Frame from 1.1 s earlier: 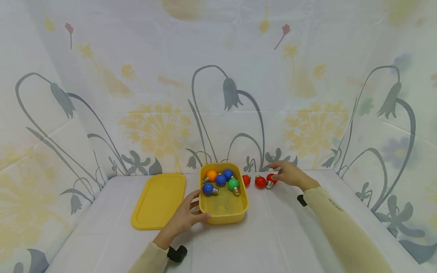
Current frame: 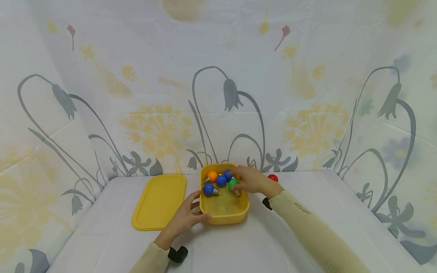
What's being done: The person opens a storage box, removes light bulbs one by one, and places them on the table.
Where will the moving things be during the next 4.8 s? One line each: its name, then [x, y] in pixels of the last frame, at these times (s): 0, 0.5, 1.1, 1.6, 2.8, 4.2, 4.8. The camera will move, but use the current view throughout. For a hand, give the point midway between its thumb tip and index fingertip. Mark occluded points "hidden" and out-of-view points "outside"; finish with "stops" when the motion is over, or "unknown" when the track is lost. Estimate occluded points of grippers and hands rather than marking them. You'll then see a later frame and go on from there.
green light bulb: [233, 185] [231, 186] [228, 189] [227, 192] [236, 178] [277, 174] [284, 176]
right hand: [233, 182] [230, 188] [226, 192] [225, 194] [233, 179] [274, 174] [283, 175]

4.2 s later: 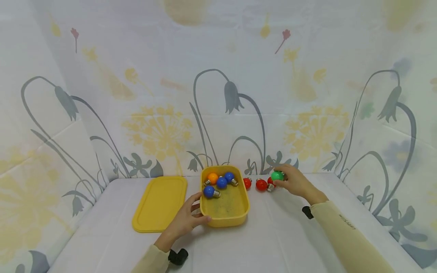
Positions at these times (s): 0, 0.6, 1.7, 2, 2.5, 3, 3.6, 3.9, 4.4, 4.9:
green light bulb: [277, 177] [285, 179] [285, 183] stops
right hand: [275, 176] [283, 178] [283, 180] [284, 180] [287, 181] [280, 180] [250, 184] [237, 185] [223, 186] [213, 185]

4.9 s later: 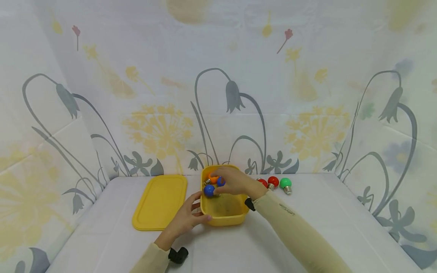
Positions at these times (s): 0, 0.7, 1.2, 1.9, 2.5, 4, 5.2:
blue light bulb: [210, 190] [208, 190] [209, 193] [210, 189] [224, 176] [254, 194] [254, 195]
right hand: [213, 184] [210, 187] [210, 191] [209, 191] [224, 176] [253, 194] [255, 182]

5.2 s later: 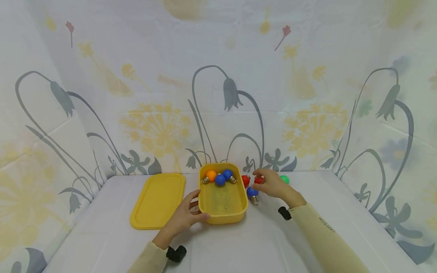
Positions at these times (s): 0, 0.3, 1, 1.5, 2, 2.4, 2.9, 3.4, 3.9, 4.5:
blue light bulb: [220, 180] [220, 180] [220, 180] [219, 177] [218, 179] [218, 182] [217, 181] [219, 175] [239, 177] [264, 190]
right hand: [253, 180] [246, 176] [226, 172] [218, 175] [216, 182] [217, 186] [216, 184] [216, 176] [238, 179] [262, 191]

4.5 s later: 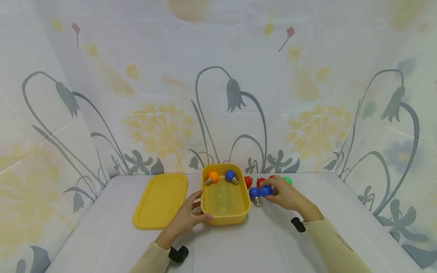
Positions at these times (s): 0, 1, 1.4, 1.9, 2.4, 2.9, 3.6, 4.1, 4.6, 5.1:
right hand: [264, 192] [267, 199] [267, 199] [268, 195] [260, 184] [241, 179] [218, 172] [211, 173] [210, 179] [213, 184]

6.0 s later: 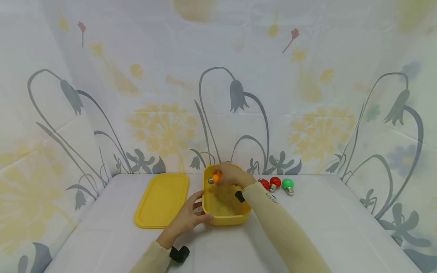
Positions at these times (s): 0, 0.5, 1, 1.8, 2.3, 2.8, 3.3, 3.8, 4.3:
orange light bulb: [216, 177] [227, 178] [245, 181] [276, 190] [285, 196] [284, 200] [284, 201] [285, 199] hidden
right hand: [216, 180] [225, 178] [243, 181] [274, 190] [282, 195] [283, 199] [282, 199] [283, 197] [271, 183]

